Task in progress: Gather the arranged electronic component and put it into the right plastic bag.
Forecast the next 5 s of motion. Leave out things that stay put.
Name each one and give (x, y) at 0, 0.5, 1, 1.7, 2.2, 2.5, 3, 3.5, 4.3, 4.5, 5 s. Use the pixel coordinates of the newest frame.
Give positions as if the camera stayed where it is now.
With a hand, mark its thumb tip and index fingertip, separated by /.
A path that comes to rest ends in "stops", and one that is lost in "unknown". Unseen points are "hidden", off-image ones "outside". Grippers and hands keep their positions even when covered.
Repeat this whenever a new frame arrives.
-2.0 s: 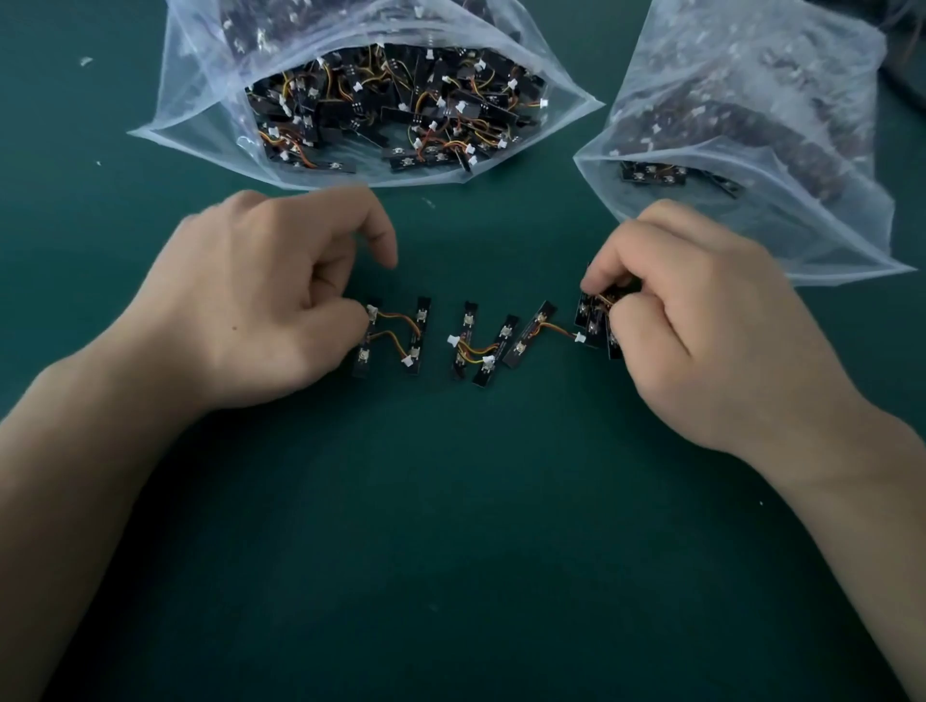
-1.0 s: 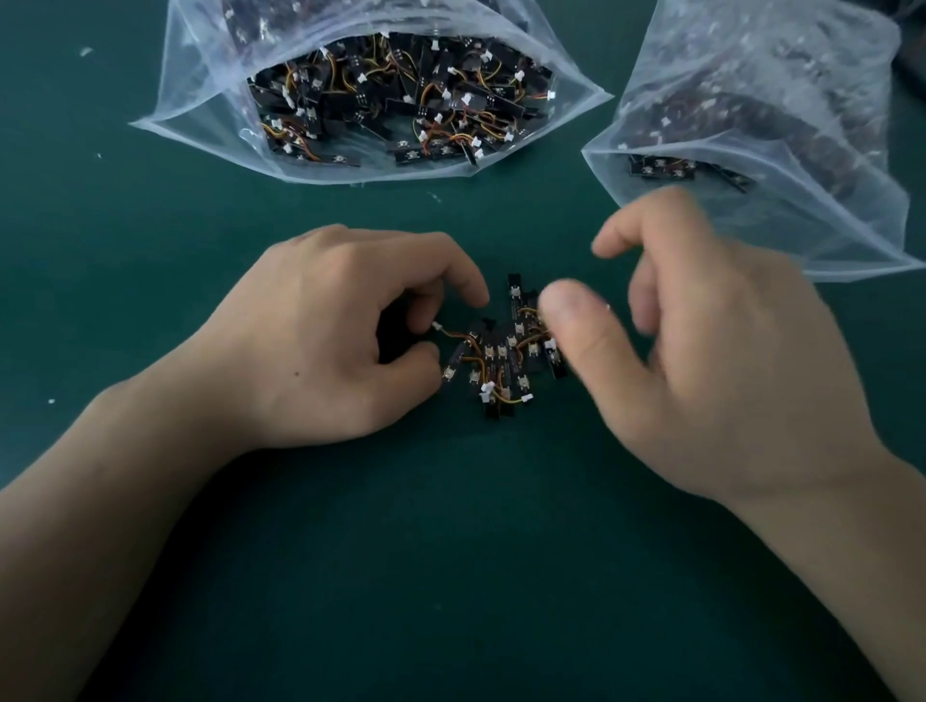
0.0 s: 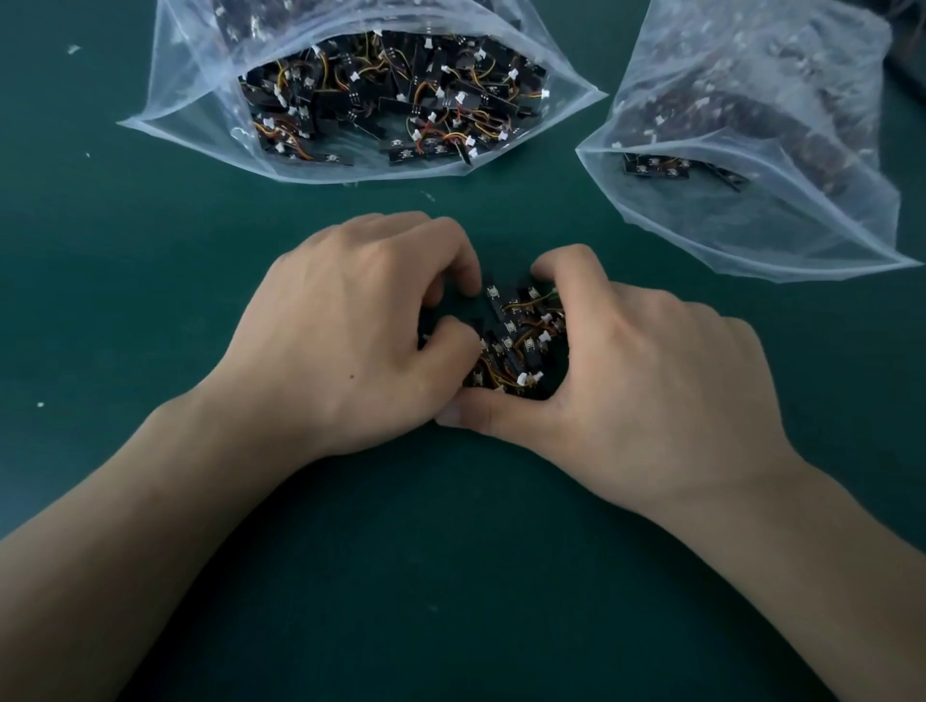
bunch of black wired circuit strips: (518, 340) (519, 343) (527, 339) (533, 319) (535, 305) (528, 304) (527, 303) (547, 279) (651, 197) (662, 197) (646, 184)
left hand: (448, 321)/(470, 281) (440, 317)/(490, 294) (446, 326)/(526, 311) (462, 296)/(484, 265) (471, 295)/(497, 277) (464, 299)/(495, 283) (460, 299)/(496, 273) (462, 299)/(496, 248) (456, 301)/(491, 220) (458, 303)/(492, 230) (462, 301)/(494, 245)
right hand: (408, 404)/(537, 306) (419, 401)/(538, 297) (434, 383)/(538, 301) (446, 381)/(586, 284) (499, 317)/(542, 284) (507, 314)/(544, 286) (500, 322)/(547, 296) (527, 295)/(554, 268) (641, 204)/(664, 182) (621, 207)/(667, 173) (675, 204)/(668, 189)

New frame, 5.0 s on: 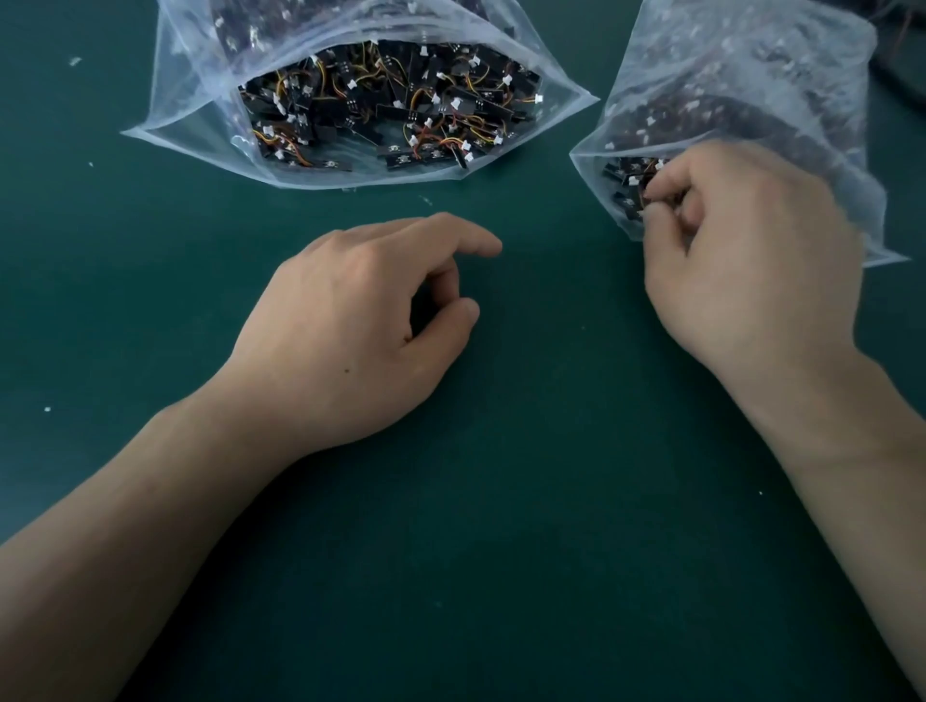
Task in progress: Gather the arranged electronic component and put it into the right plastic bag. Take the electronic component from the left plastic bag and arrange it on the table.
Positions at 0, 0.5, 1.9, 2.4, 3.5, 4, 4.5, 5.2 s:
bunch of black wired circuit strips: (639, 185) (644, 179) (689, 166) stops
left hand: (461, 302)/(491, 247) (470, 290)/(490, 250) (462, 249)/(473, 236) (447, 246)/(440, 190) (475, 257)/(450, 201) (483, 216)/(454, 165) (464, 220)/(462, 173) (393, 209)/(444, 190)
right hand: (667, 205)/(660, 190) (681, 195)/(666, 188) (501, 265)/(496, 240) (476, 255)/(472, 228) (514, 266)/(516, 271) (507, 250)/(514, 257) (505, 242)/(508, 248) (533, 260)/(513, 255)

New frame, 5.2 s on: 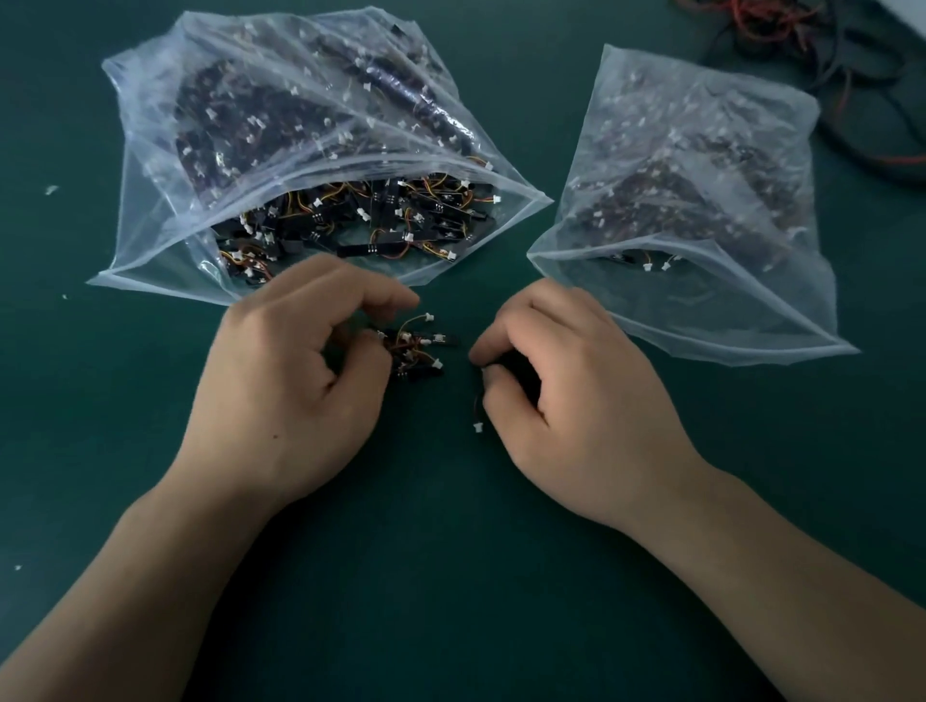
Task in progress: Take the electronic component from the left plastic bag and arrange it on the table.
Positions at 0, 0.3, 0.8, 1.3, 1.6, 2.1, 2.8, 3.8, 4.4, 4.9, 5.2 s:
black circuit strip with orange wire: (479, 394) (495, 387) (493, 389) (497, 390) (514, 461) (515, 463) (512, 481) stops
black circuit strip with orange wire: hidden hidden hidden hidden hidden hidden (473, 392) (516, 354) (524, 344) (520, 346) (534, 347)
left hand: (355, 331)/(405, 307) (417, 358)/(433, 332) (387, 381)/(439, 333) (424, 382)/(444, 347) (421, 385)/(443, 319) (427, 376)/(427, 350) (455, 367)/(440, 371) (402, 398)/(423, 370) (451, 397)/(470, 360) stops
right hand: (497, 366)/(477, 360) (507, 375)/(481, 348) (512, 388)/(489, 360) (514, 395)/(487, 358) (515, 383)/(505, 387) (509, 432)/(533, 431) (457, 417)/(460, 366) (547, 360)/(499, 317) (539, 356)/(515, 296) (536, 359)/(510, 297) (543, 350)/(531, 329)

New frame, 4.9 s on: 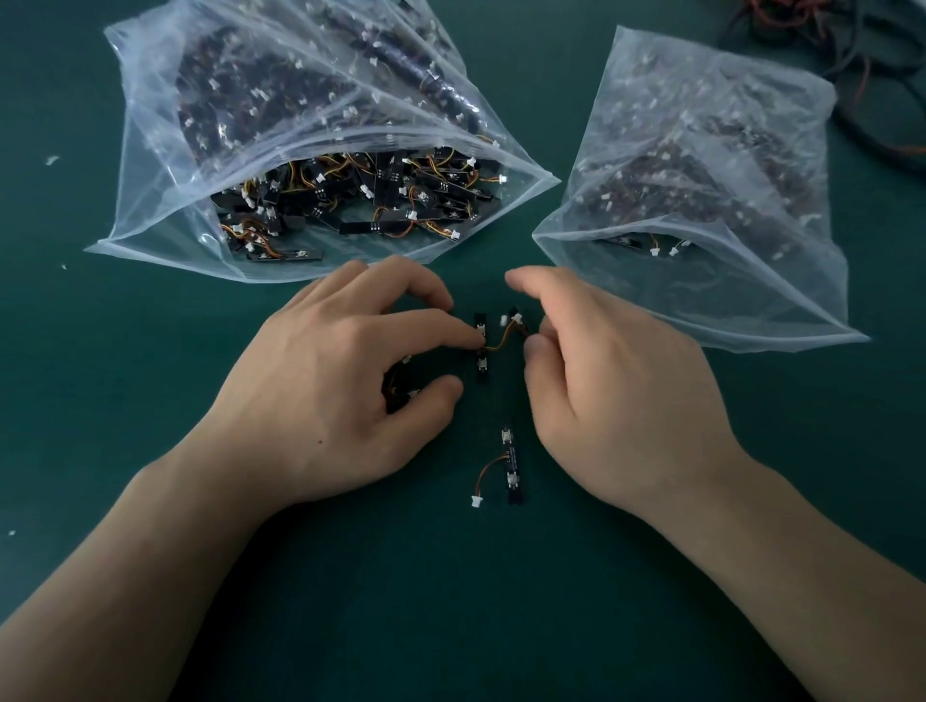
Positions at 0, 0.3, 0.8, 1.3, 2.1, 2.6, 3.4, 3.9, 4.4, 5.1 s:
black circuit strip with orange wire: (482, 347) (481, 347) (484, 349) (484, 349) (484, 349) (484, 349) (484, 349) (484, 349) (484, 349) (470, 401)
black circuit strip with orange wire: (522, 327) (537, 328) (530, 347) (520, 362) hidden hidden (517, 367) (525, 359) (521, 367) (525, 408)
black circuit strip with orange wire: hidden hidden (403, 397) (418, 395) (432, 357) (429, 345) (425, 336) (454, 353) (452, 364) (452, 364)
left hand: (453, 376)/(477, 342) (453, 377)/(477, 343) (361, 364)/(421, 326) (384, 401)/(443, 360) (380, 372)/(433, 319) (399, 353)/(425, 320) (389, 360)/(416, 323) (377, 348)/(427, 321) (392, 350)/(440, 302) (472, 385)/(468, 328)
right hand: (539, 340)/(514, 277) (546, 332)/(534, 310) (553, 327)/(528, 304) (544, 333)/(524, 305) (540, 347)/(517, 297) (533, 355)/(507, 318) (537, 360)/(496, 321) (552, 331)/(514, 300) (537, 369)/(491, 331) (528, 358)/(488, 338)

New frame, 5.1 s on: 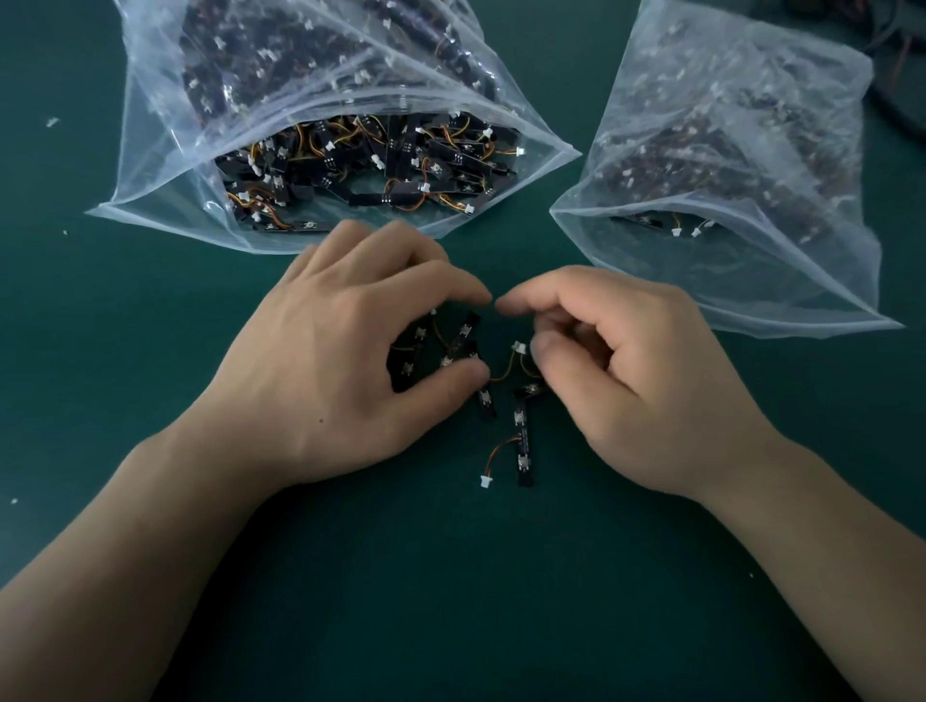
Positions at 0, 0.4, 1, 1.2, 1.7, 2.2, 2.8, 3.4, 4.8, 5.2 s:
black circuit strip with orange wire: (480, 381) (469, 390) (465, 425) (468, 422) (473, 433) stops
black circuit strip with orange wire: (538, 388) (554, 345) (544, 366) (541, 348) (557, 397) (549, 460) (554, 441) stops
black circuit strip with orange wire: (457, 346) (457, 346) (447, 357) (448, 354) (447, 358) (447, 360) (446, 357) (449, 356) (438, 373) (435, 433)
left hand: (484, 363)/(480, 306) (469, 373)/(481, 350) (487, 415)/(495, 383) (487, 415)/(485, 380) (498, 424)/(483, 398) (493, 420)/(483, 400) (490, 420)/(481, 401) (483, 419)/(480, 385) (439, 371)/(453, 340) (453, 431)/(465, 399)
right hand: (542, 337)/(501, 315) (576, 342)/(514, 324) (556, 355)/(537, 354) (553, 340)/(539, 339) (560, 382)/(598, 393) (549, 419)/(591, 424) (544, 424)/(555, 401) (567, 389)/(561, 383) (559, 379)/(559, 387) (558, 386)/(559, 393)

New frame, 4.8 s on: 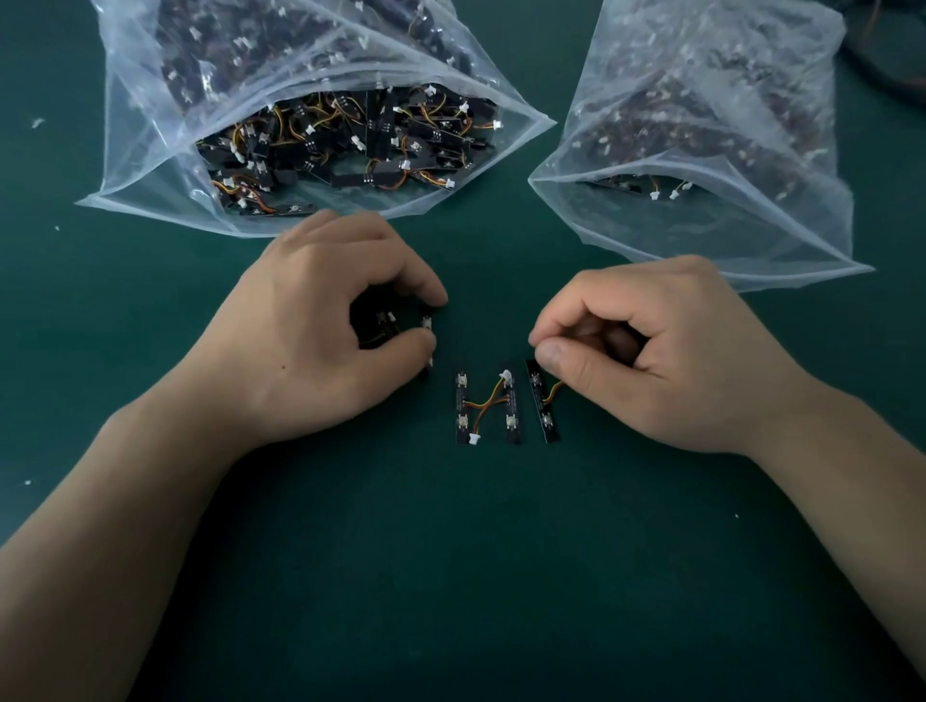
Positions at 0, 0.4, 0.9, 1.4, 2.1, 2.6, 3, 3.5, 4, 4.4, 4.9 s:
black circuit strip with orange wire: (428, 343) (427, 398) stops
black circuit strip with orange wire: (383, 317) (382, 323) (381, 330) (379, 338) (380, 351) (378, 372) (393, 385) (380, 399) stops
left hand: (428, 339)/(441, 310) (444, 392)/(454, 363) (404, 320)/(432, 309) (376, 286)/(390, 298) (378, 327)/(384, 325) (356, 355)/(376, 354) (372, 355)/(385, 356) (359, 351)/(391, 355) (366, 377)/(405, 338) (358, 368)/(404, 334) (322, 233)/(361, 219)
right hand: (545, 341)/(546, 349) (544, 348)/(546, 355) (543, 346)/(543, 355) (541, 347)/(544, 356) (542, 350)/(542, 359) (543, 347)/(544, 355) (547, 336)/(545, 344) (547, 333)/(546, 344) (550, 323)/(551, 335) (547, 327)/(548, 336) (545, 285)/(527, 289)

